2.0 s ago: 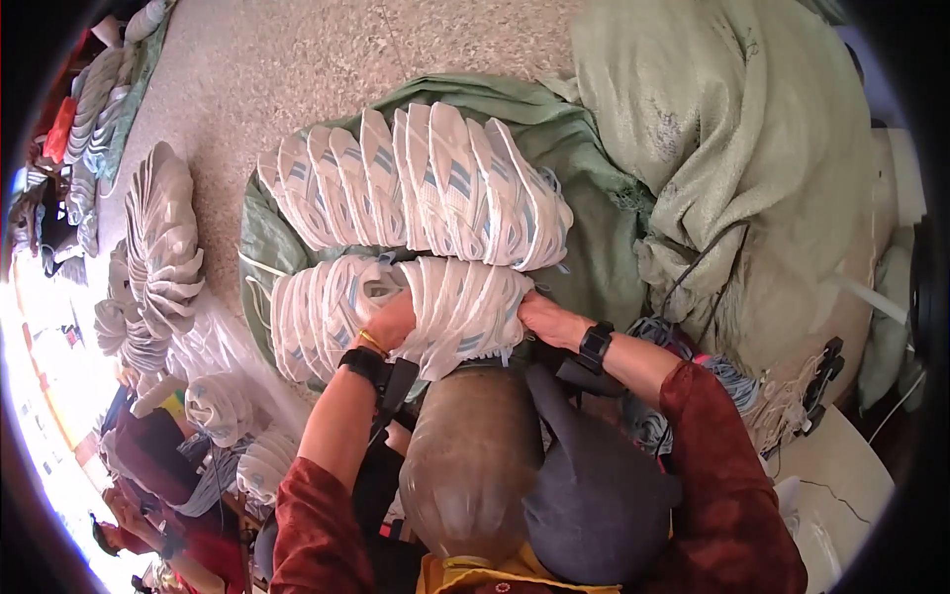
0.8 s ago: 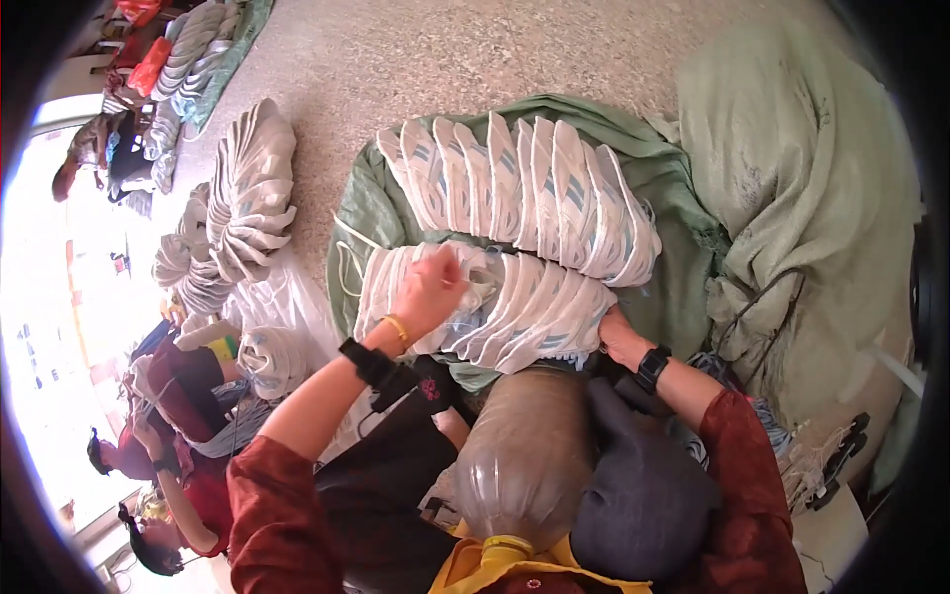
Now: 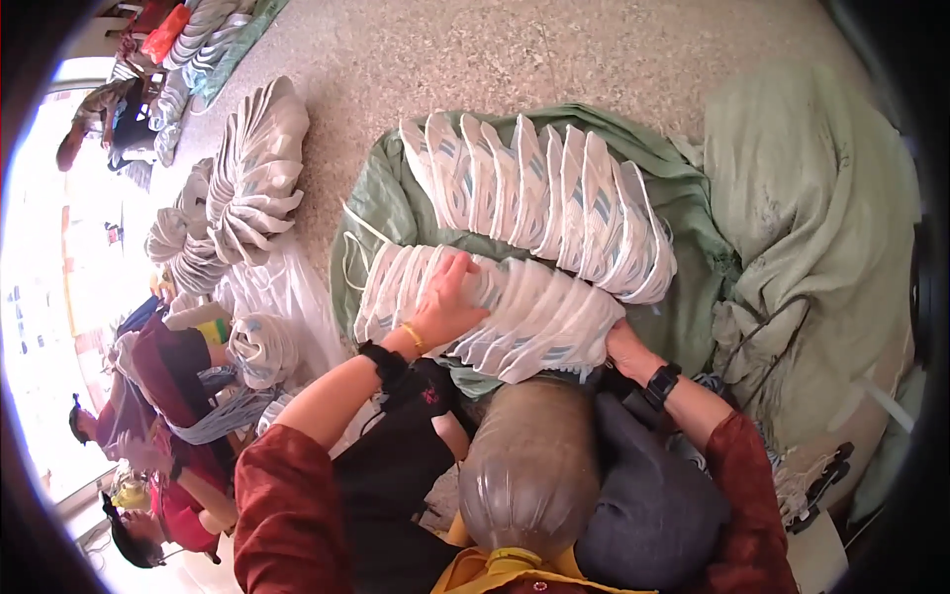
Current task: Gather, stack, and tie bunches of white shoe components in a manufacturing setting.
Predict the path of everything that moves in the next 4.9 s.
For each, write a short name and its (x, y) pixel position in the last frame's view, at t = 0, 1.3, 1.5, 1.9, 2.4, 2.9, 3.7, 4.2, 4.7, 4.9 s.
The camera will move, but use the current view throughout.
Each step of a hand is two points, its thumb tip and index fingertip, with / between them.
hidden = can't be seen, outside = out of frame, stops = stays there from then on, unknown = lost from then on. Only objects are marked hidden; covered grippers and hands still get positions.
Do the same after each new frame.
stack of white shoe uppers: (494, 313) (494, 313) (507, 312) (475, 304) (481, 307) (480, 310) (508, 321) stops
white tying string: (356, 245) (356, 245) (359, 238) (358, 242) (628, 315) (629, 313) (640, 315) (635, 324) (631, 326) (625, 328)
left hand: (482, 307)/(473, 268) (428, 277)/(400, 262) (441, 267)/(418, 243) (587, 358)/(610, 321) (586, 354)/(610, 315) (557, 273)/(554, 239) (557, 247)/(564, 239) (573, 259)/(585, 252) (575, 270)/(576, 259) (587, 264)/(591, 250)
right hand: (586, 318)/(586, 295) (572, 325)/(569, 301) (585, 331)/(583, 314) (576, 321)/(569, 320) (653, 308)/(645, 313) (660, 282)/(654, 287) (661, 281)/(654, 280) (643, 288)/(634, 274) (629, 276)/(629, 248) (616, 285)/(615, 255)

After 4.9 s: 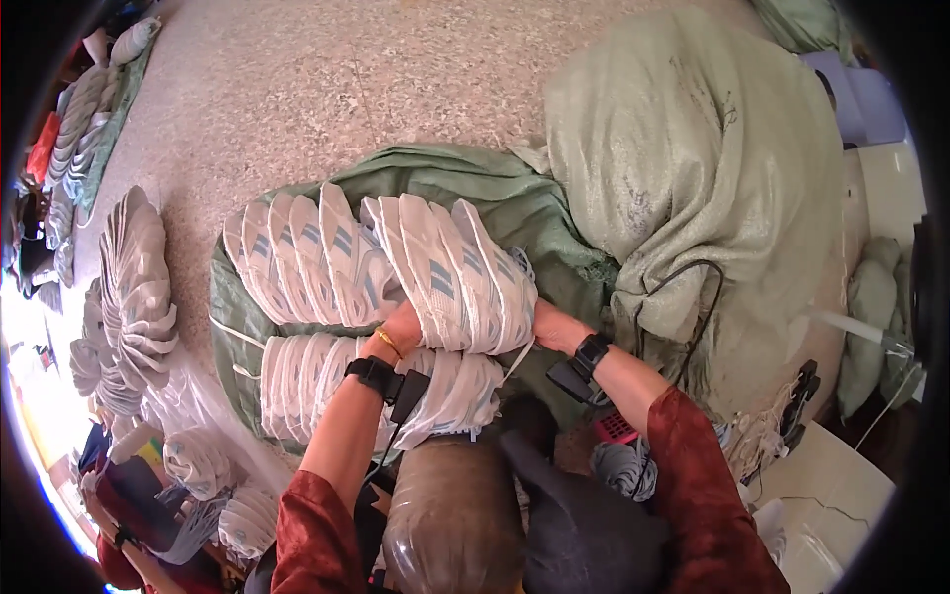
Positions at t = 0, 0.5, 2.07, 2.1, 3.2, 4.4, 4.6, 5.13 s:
stack of white shoe uppers: (386, 264) (383, 267) (356, 269) (356, 269) (358, 255) (355, 265) (360, 269) (375, 267)
white tying string: (520, 358) (514, 360) (390, 297) (388, 297) (398, 298) (235, 334) (242, 333) (243, 331)
left hand: (454, 313)/(458, 294) (442, 290)/(450, 276) (365, 312)/(346, 314) (363, 313)/(344, 317) (315, 284)/(301, 259) (269, 296)/(286, 280) (300, 296)/(315, 280) (330, 308)/(336, 279)
right hand: (493, 322)/(490, 287) (491, 302)/(490, 277) (378, 330)/(371, 302) (375, 332)/(369, 305) (394, 279)/(401, 292) (379, 275)/(376, 269) (375, 290)/(371, 274) (389, 279)/(377, 267)

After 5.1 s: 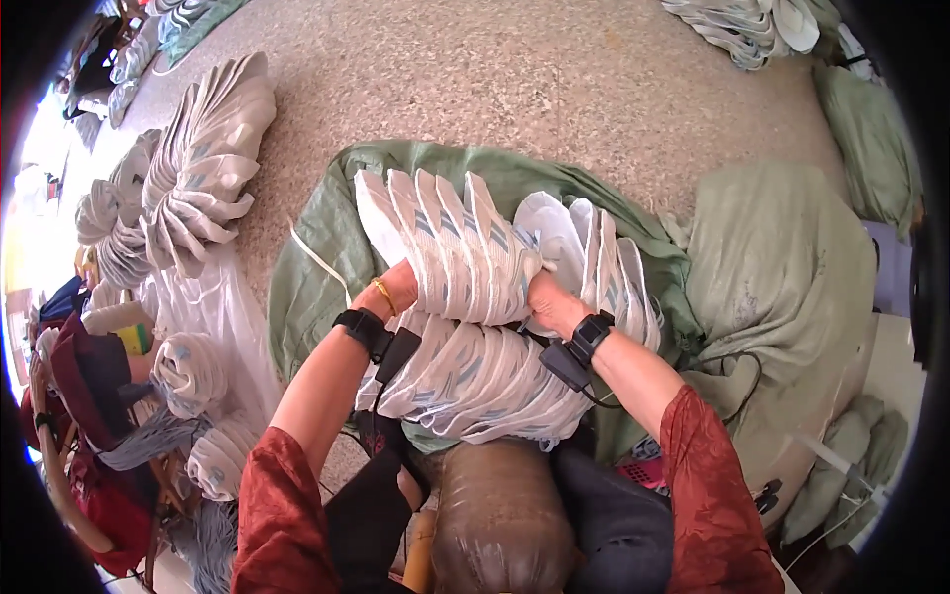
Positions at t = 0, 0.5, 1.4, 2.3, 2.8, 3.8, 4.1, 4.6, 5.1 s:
stack of white shoe uppers: (505, 260) (512, 263) (499, 260) (510, 258) (513, 260) (495, 256) (498, 252) (502, 262) (477, 259)
white tying string: (319, 260) (327, 260) (325, 267) (322, 266) (325, 263) (318, 273) (320, 271) (322, 270) (298, 284)
left hand: (451, 280)/(461, 254) (455, 244)/(474, 238) (423, 258)/(410, 256) (420, 258)/(426, 244) (422, 257)/(434, 234) (441, 259)/(452, 242) (446, 260)/(453, 243) (461, 263)/(470, 252) (431, 255)/(427, 249)
right hand: (507, 276)/(494, 259) (511, 267)/(505, 258) (561, 290)/(558, 272) (615, 261)/(639, 220) (617, 280)/(615, 261) (527, 278)/(576, 209) (538, 274)/(574, 212) (562, 280)/(574, 232) (411, 294)/(384, 238)

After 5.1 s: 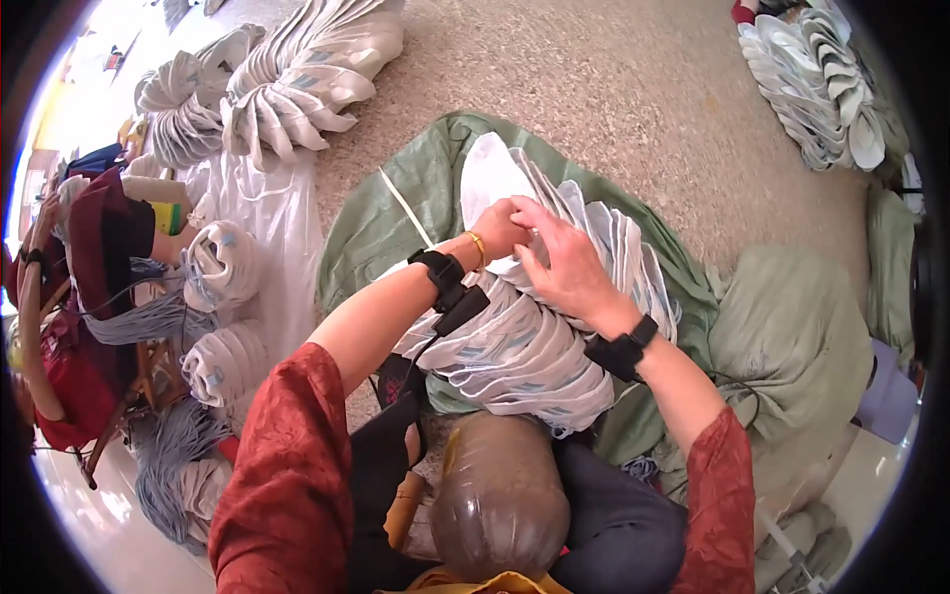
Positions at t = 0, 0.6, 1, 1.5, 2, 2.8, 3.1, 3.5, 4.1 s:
stack of white shoe uppers: (583, 245) (566, 240) (575, 239) (555, 234) stops
white tying string: (407, 208) (422, 211) (424, 215) (466, 219) (443, 214) (468, 223) (437, 218) (464, 205) (462, 220)
left hand: (527, 231)/(527, 224) (442, 233)/(434, 243) (445, 237)/(430, 243) (462, 222)/(456, 220) (483, 231)/(483, 225) (479, 241)/(476, 254) (488, 252)/(489, 258) (494, 257)/(486, 258) (486, 239)/(479, 233)
right hand: (524, 252)/(522, 197) (513, 229)/(523, 234) (506, 230)/(510, 236) (491, 212)/(493, 215) (444, 212)/(447, 213) (487, 224)/(490, 230) (436, 218)/(439, 222) (456, 191)/(464, 193) (469, 198)/(468, 195)

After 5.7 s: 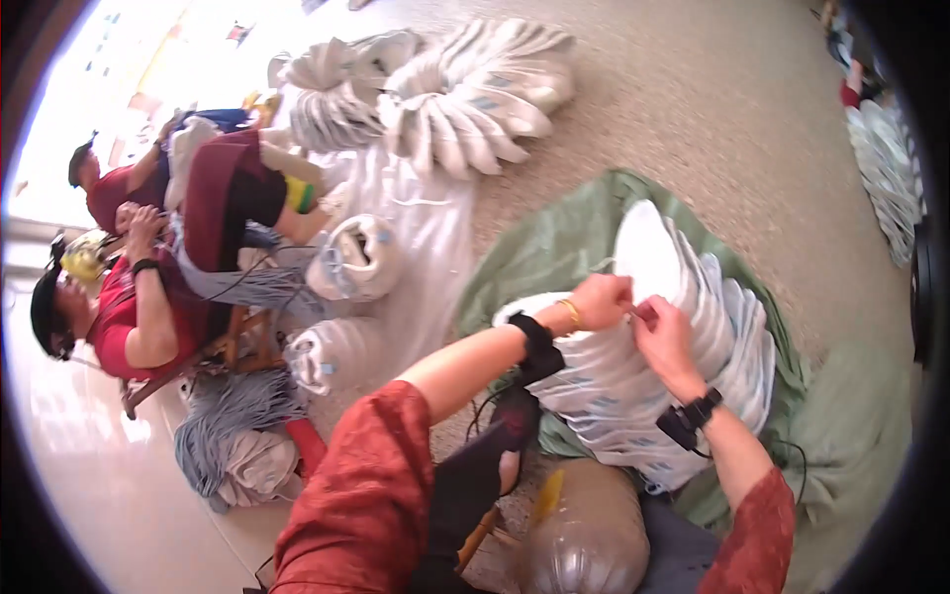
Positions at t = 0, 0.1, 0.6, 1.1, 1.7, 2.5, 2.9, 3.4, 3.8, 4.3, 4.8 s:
stack of white shoe uppers: (612, 394) (612, 394) (612, 394) (612, 394) (624, 389) (642, 388) (634, 388) (629, 387) (663, 400) (691, 458) (620, 413)
stack of white shoe uppers: (710, 312) (710, 312) (710, 312) (710, 312) (728, 316) (765, 334) (751, 327) (755, 323) (782, 336) (869, 403) (790, 367)
white tying string: (629, 307) (624, 313) (631, 317) (633, 324) (636, 325) (658, 329) (656, 330) (657, 327) (685, 347) (772, 434) (702, 440)
left hand: (626, 304)/(621, 302) (617, 306)/(619, 304) (618, 314)/(615, 305) (584, 289)/(573, 289) (628, 263)/(622, 279) (632, 261)/(621, 276) (637, 317)/(623, 305) (632, 304)/(623, 311) (683, 303)/(674, 321) (772, 403)/(754, 433) (704, 422)/(686, 432)
right hand: (632, 314)/(636, 314) (636, 314)/(638, 314) (656, 325)/(657, 327) (672, 358)/(674, 360) (661, 300)/(657, 329) (701, 353)/(702, 364) (684, 353)/(686, 351) (683, 350)/(682, 348) (725, 326)/(710, 352) (799, 417)/(788, 463) (694, 464)/(707, 471)

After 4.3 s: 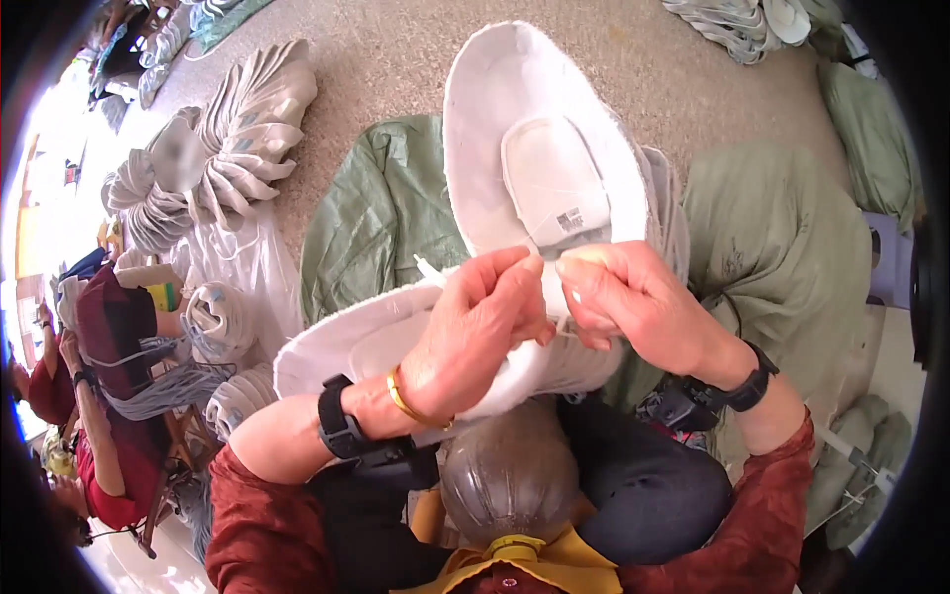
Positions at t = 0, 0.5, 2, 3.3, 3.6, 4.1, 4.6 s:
stack of white shoe uppers: (430, 356) (425, 345) (471, 316) (469, 308) (474, 307) (482, 309) (474, 306)
stack of white shoe uppers: (579, 186) (549, 223) (502, 220) (524, 188) stops
white tying string: (552, 290) (525, 327) (442, 214) (454, 217) (469, 218) (466, 215) (461, 219)
left hand: (539, 257)/(532, 298) (515, 308)/(506, 326) (453, 215)/(451, 243) (451, 209)/(434, 195) (474, 228)/(457, 225) (458, 221)/(461, 214) (457, 222)/(448, 219)
right hand: (572, 256)/(605, 312) (528, 354)/(552, 354) (448, 187)/(445, 170) (460, 213)/(469, 226) (464, 202)/(473, 213) (470, 203)/(473, 217) (471, 224)/(459, 208)

